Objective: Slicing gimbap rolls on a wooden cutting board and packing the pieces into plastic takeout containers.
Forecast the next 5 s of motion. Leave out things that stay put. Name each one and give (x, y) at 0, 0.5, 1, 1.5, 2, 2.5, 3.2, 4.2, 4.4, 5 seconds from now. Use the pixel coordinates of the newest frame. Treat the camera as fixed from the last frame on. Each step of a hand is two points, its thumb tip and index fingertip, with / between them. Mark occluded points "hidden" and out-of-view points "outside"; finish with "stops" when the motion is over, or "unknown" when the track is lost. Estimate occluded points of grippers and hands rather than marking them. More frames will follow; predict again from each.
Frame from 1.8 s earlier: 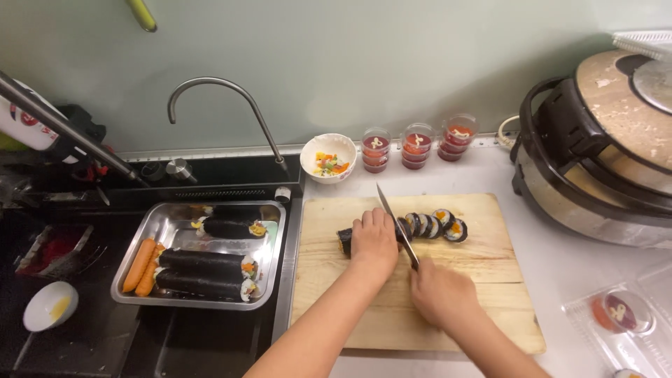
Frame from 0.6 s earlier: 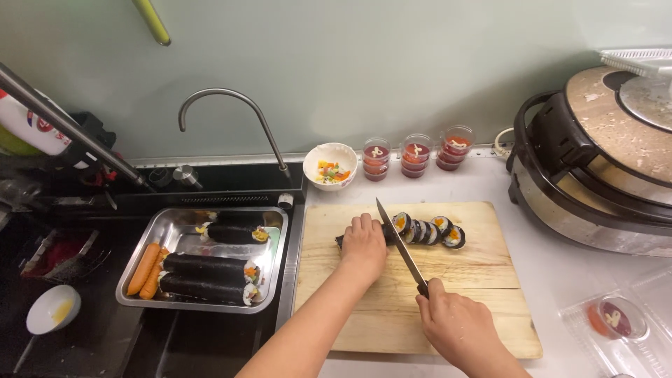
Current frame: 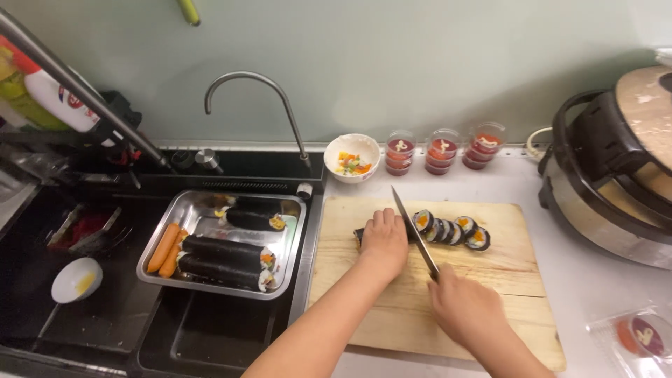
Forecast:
kitchen knife with wooden handle: (423, 251) (422, 252) (428, 270) (431, 271) (435, 260) (420, 265) (407, 243) (429, 291) (417, 272) (430, 260)
left hand: (397, 237)/(395, 223) (399, 237)/(393, 222) (398, 236)/(392, 222) (399, 245)/(386, 218) (406, 258)/(389, 226) (399, 254)/(386, 231) (393, 246)/(388, 228) (402, 256)/(387, 229) (393, 251)/(385, 228) (390, 250)/(376, 227)
right hand: (431, 285)/(448, 287) (430, 287)/(446, 287) (438, 305)/(456, 306) (441, 303)/(456, 305) (442, 296)/(460, 299) (429, 302)/(447, 303) (413, 272)/(429, 275) (442, 329)/(459, 331) (425, 303)/(442, 302) (438, 296)/(454, 308)

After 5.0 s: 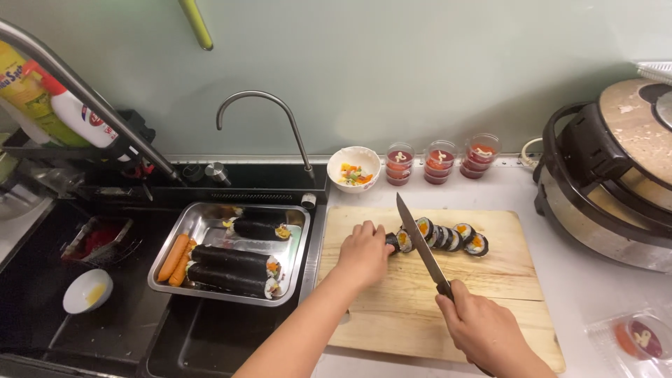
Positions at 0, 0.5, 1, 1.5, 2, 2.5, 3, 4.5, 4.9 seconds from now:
kitchen knife with wooden handle: (430, 262) (412, 265) (393, 239) (391, 238) (393, 241) (392, 243) (409, 275) (406, 266) (396, 258)
left hand: (393, 254)/(379, 232) (387, 256)/(374, 232) (385, 256)/(376, 233) (386, 255)/(376, 232) (384, 252)/(376, 230) (386, 257)/(375, 230) (380, 256)/(374, 231) (382, 259)/(365, 225) (384, 258)/(367, 236)
right hand: (439, 296)/(454, 308) (422, 299)/(439, 299) (402, 267)/(416, 269) (401, 265)/(414, 265) (404, 270)/(418, 271) (400, 270)/(413, 271) (419, 305)/(433, 304) (415, 296)/(432, 297) (405, 288)/(421, 290)

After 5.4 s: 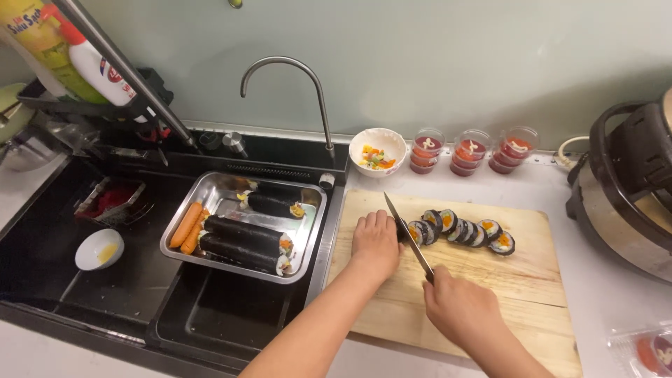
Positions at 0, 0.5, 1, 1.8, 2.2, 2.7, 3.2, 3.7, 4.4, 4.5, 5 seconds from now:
kitchen knife with wooden handle: (418, 254) (414, 251) (407, 246) (424, 270) (426, 253) (409, 258) (407, 255) (394, 229) (406, 256) (399, 245) (418, 292)
left hand: (401, 247)/(387, 223) (400, 247)/(386, 223) (394, 246)/(384, 224) (388, 252)/(378, 224) (385, 246)/(376, 223) (387, 244)/(374, 220) (388, 243)/(376, 220) (388, 244)/(377, 218) (382, 237)/(376, 216) stops
right hand: (427, 283)/(443, 286) (422, 281)/(437, 283) (414, 273)/(428, 276) (432, 302)/(447, 303) (430, 288)/(446, 282) (413, 290)/(430, 294) (410, 287)/(425, 290) (397, 256)/(411, 260) (410, 288)/(425, 290) (405, 273)/(420, 273) (425, 323)/(441, 323)

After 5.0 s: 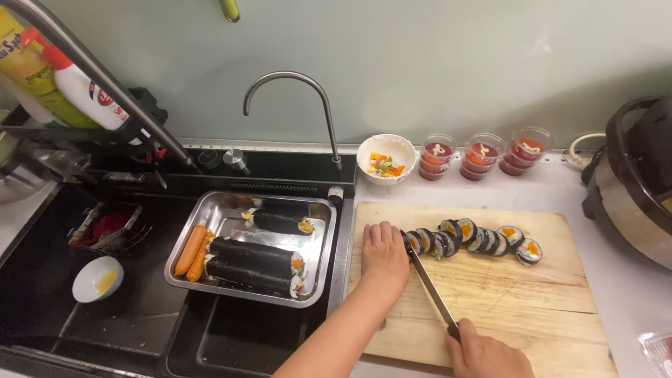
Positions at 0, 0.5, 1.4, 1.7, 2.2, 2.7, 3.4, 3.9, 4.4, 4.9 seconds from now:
kitchen knife with wooden handle: (439, 302) (429, 282) (429, 284) (429, 273) (419, 273) (415, 270) (403, 254) (426, 295) (427, 288) (419, 277)
gimbap roll: (388, 244) (384, 240) (375, 239) (383, 246) (380, 244) (381, 244) (380, 244) (381, 245) (376, 247) (373, 255)
left hand: (397, 251)/(388, 226) (399, 254)/(383, 233) (388, 253)/(374, 229) (397, 260)/(380, 227) (396, 258)/(380, 237) (397, 259)/(378, 235) (391, 255)/(378, 234) (387, 254)/(380, 237) (392, 259)/(360, 221) (387, 271)/(366, 241)
right hand: (450, 335)/(466, 333) (441, 311)/(457, 312) (442, 312)/(457, 310) (439, 304)/(454, 313) (430, 307)/(447, 311) (423, 305)/(438, 303) (409, 282)/(424, 283) (437, 329)/(454, 328) (444, 324)/(458, 325) (430, 312)/(445, 321)

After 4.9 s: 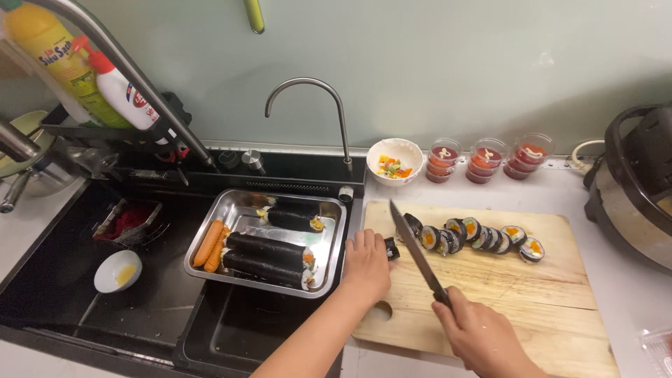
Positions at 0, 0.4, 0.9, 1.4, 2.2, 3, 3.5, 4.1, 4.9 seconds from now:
kitchen knife with wooden handle: (425, 270) (412, 278) (405, 265) (406, 268) (401, 269) (404, 275) (462, 269) (568, 250) (559, 246)
left hand: (395, 266)/(375, 237) (392, 264)/(376, 242) (394, 262)/(376, 238) (394, 263)/(377, 237) (380, 258)/(374, 237) (388, 267)/(373, 244) (390, 277)/(362, 234) (380, 281)/(366, 245) (461, 262)/(467, 242)
right hand: (436, 302)/(450, 312) (422, 310)/(438, 309) (412, 300)/(429, 299) (411, 299)/(428, 298) (408, 297)/(423, 298) (415, 310)/(432, 312) (472, 308)/(477, 318) (576, 277)/(600, 269) (557, 247)/(549, 233)

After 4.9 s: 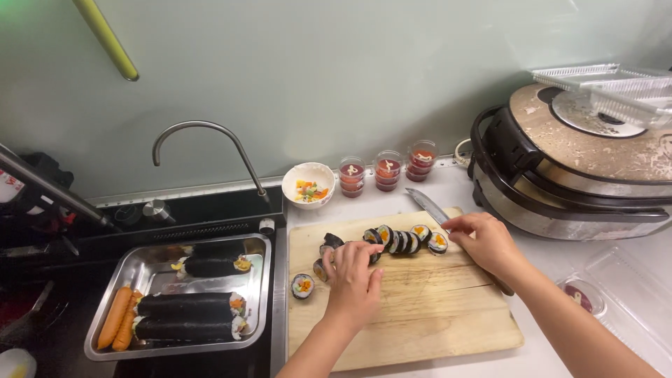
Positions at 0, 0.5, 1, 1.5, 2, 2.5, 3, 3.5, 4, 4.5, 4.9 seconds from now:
gimbap slice: (412, 244) (412, 244) (415, 241) (411, 242) (513, 251) (595, 339) (579, 340) (570, 340) stops
gimbap slice: (403, 243) (403, 243) (403, 243) (403, 243) (403, 243) (403, 243) (403, 243) (403, 243) (410, 249) (547, 280) (582, 328)
left hand: (378, 270)/(379, 250) (389, 262)/(389, 242) (370, 258)/(370, 239) (385, 260)/(384, 239) (485, 275)/(482, 255) (592, 326)/(582, 310) (583, 329)/(573, 303) (457, 276)/(454, 263) (407, 270)/(402, 263) (496, 278)/(496, 269) (575, 318)/(572, 319)
right hand: (454, 234)/(446, 224) (442, 219)/(440, 216) (411, 260)/(394, 200) (410, 254)/(407, 202) (502, 268)/(541, 213) (588, 349)/(648, 307) (612, 354)/(624, 308) (485, 259)/(480, 233) (420, 257)/(397, 215) (540, 291)/(570, 242) (582, 337)/(634, 298)

